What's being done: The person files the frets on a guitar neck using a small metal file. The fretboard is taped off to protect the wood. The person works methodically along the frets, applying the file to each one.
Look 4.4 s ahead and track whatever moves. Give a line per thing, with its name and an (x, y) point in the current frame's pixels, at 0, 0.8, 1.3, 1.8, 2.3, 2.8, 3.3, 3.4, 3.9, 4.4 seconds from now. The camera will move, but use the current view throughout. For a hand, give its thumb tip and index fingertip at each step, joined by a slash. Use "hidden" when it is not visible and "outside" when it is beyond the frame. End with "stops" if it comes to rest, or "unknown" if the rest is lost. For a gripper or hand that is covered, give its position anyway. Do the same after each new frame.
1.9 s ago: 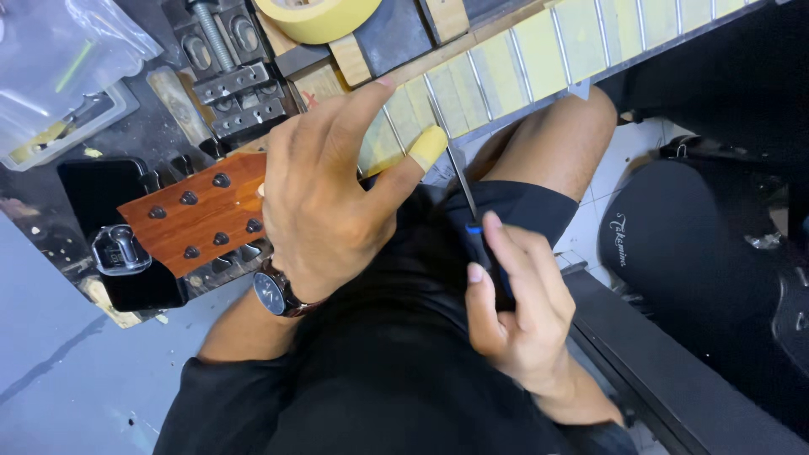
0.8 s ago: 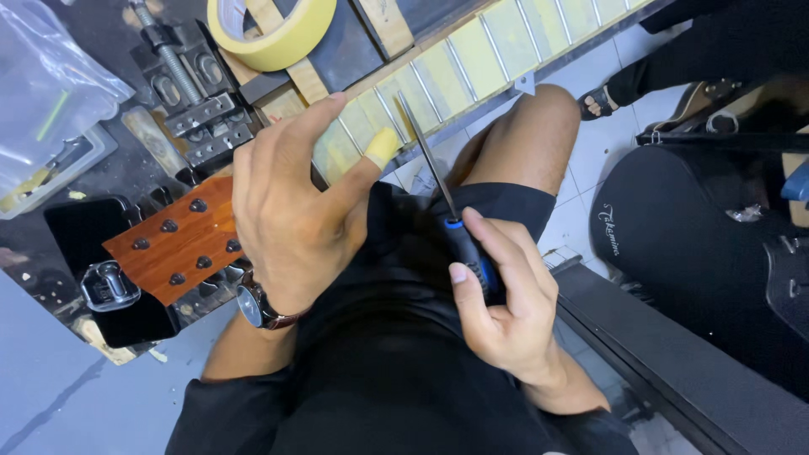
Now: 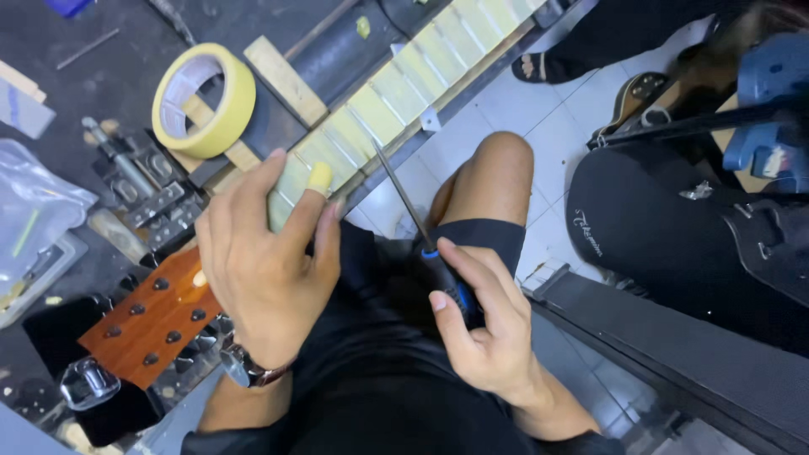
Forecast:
small metal file with black and blue handle: (420, 230) (397, 242) (378, 240) (362, 179) (394, 230) (391, 230) (389, 223) stops
left hand: (329, 198)/(314, 203) (308, 212)/(289, 202) (317, 207)/(290, 207) (314, 209)/(288, 206) (308, 210)/(308, 207) (296, 211)/(307, 200) (307, 209)/(307, 209) stops
right hand: (441, 292)/(445, 246) (423, 294)/(422, 246) (406, 289)/(402, 241) (422, 295)/(430, 215) (419, 286)/(415, 233) (415, 283)/(412, 231) (414, 277)/(412, 226) stops

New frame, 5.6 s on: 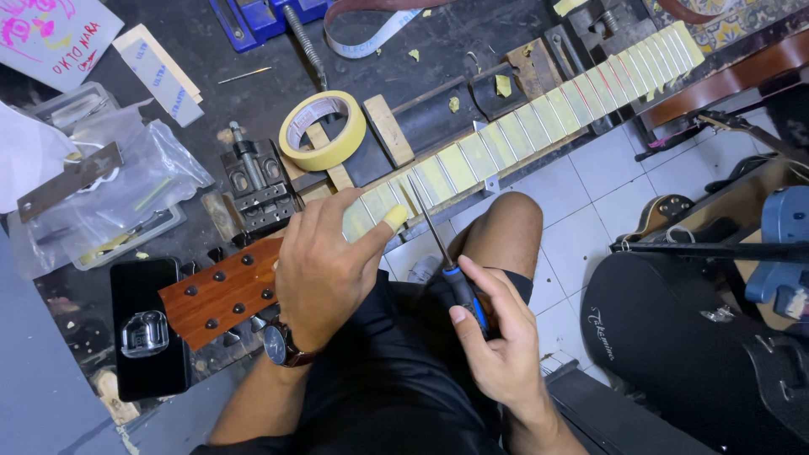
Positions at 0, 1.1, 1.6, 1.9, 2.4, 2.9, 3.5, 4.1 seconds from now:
small metal file with black and blue handle: (445, 257) (437, 289) (437, 299) (435, 282) (445, 274) (454, 271) (443, 270) (443, 271)
right hand: (457, 306)/(463, 260) (459, 339)/(458, 294) (454, 354)/(456, 306) (454, 336)/(455, 288) (463, 326)/(466, 278) (470, 325)/(475, 271) (460, 321)/(461, 268) (458, 322)/(460, 271)

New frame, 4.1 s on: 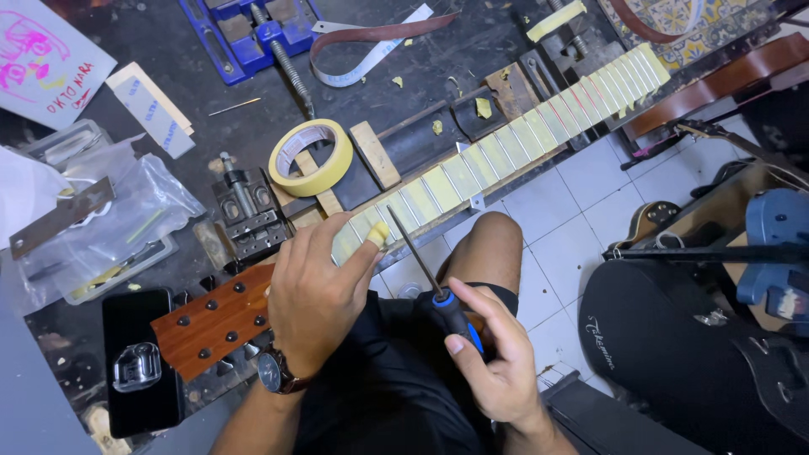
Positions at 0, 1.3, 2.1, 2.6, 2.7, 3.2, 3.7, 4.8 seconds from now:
small metal file with black and blue handle: (435, 284) (455, 298) (411, 259) (395, 232) (419, 276) (439, 302) (413, 259) (423, 268)
right hand: (451, 335)/(452, 284) (465, 349)/(474, 300) (432, 306)/(432, 267) (418, 285)/(415, 241) (442, 323)/(438, 285) (459, 352)/(440, 317) (436, 314)/(416, 272) (443, 320)/(436, 283)

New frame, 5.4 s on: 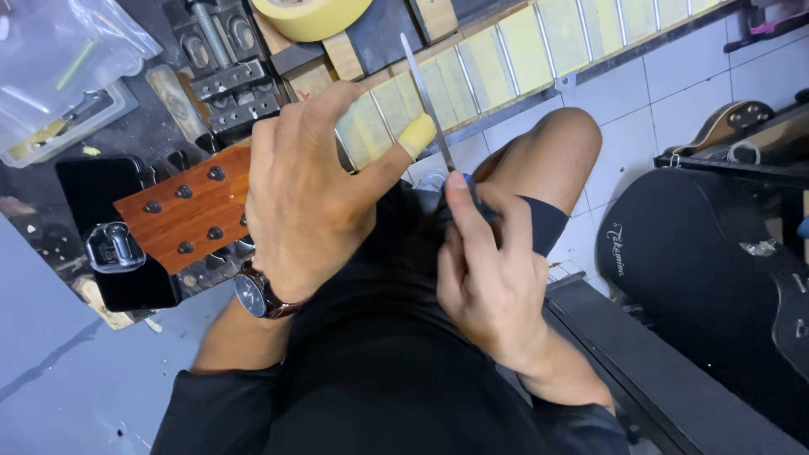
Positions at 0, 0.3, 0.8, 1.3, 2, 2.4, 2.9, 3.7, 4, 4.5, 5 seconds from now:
small metal file with black and blue handle: (446, 154) (460, 193) (452, 170) (488, 206) (474, 228) (473, 217) (474, 216) (461, 191) (447, 153) (474, 228) (474, 226)
left hand: (394, 138)/(409, 135) (388, 138)/(403, 140) (392, 141)/(403, 149) (400, 148)/(359, 90) (411, 156)/(360, 104) (408, 153)/(397, 114) (406, 152)/(409, 130) (393, 143)/(402, 128) (406, 155)/(382, 115) (408, 157)/(358, 103) (409, 151)/(361, 99)
right hand: (461, 229)/(457, 182) (472, 252)/(469, 212) (463, 234)/(465, 184) (515, 264)/(516, 212) (494, 286)/(491, 251) (492, 277)/(488, 238) (495, 270)/(489, 234) (490, 247)/(482, 198) (481, 213)/(465, 162) (500, 289)/(494, 248) (506, 278)/(497, 235)

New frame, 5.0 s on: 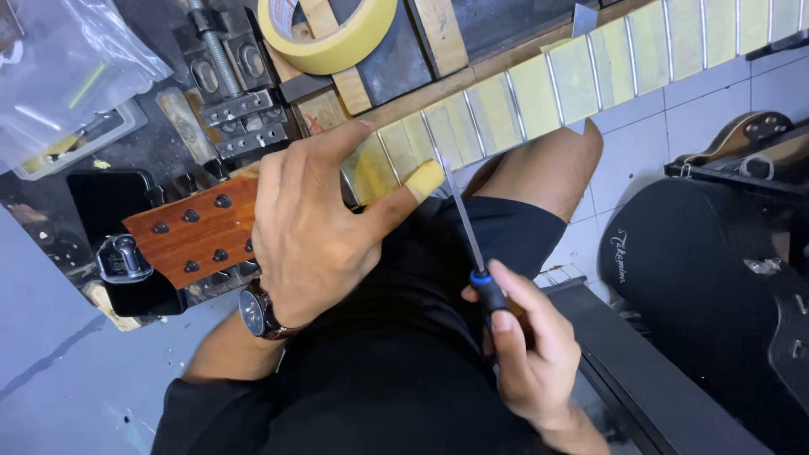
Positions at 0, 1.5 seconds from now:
small metal file with black and blue handle: (475, 257) (468, 239)
left hand: (413, 190)/(368, 130) (408, 184)/(407, 176)
right hand: (503, 311)/(497, 268) (486, 287)/(477, 255)

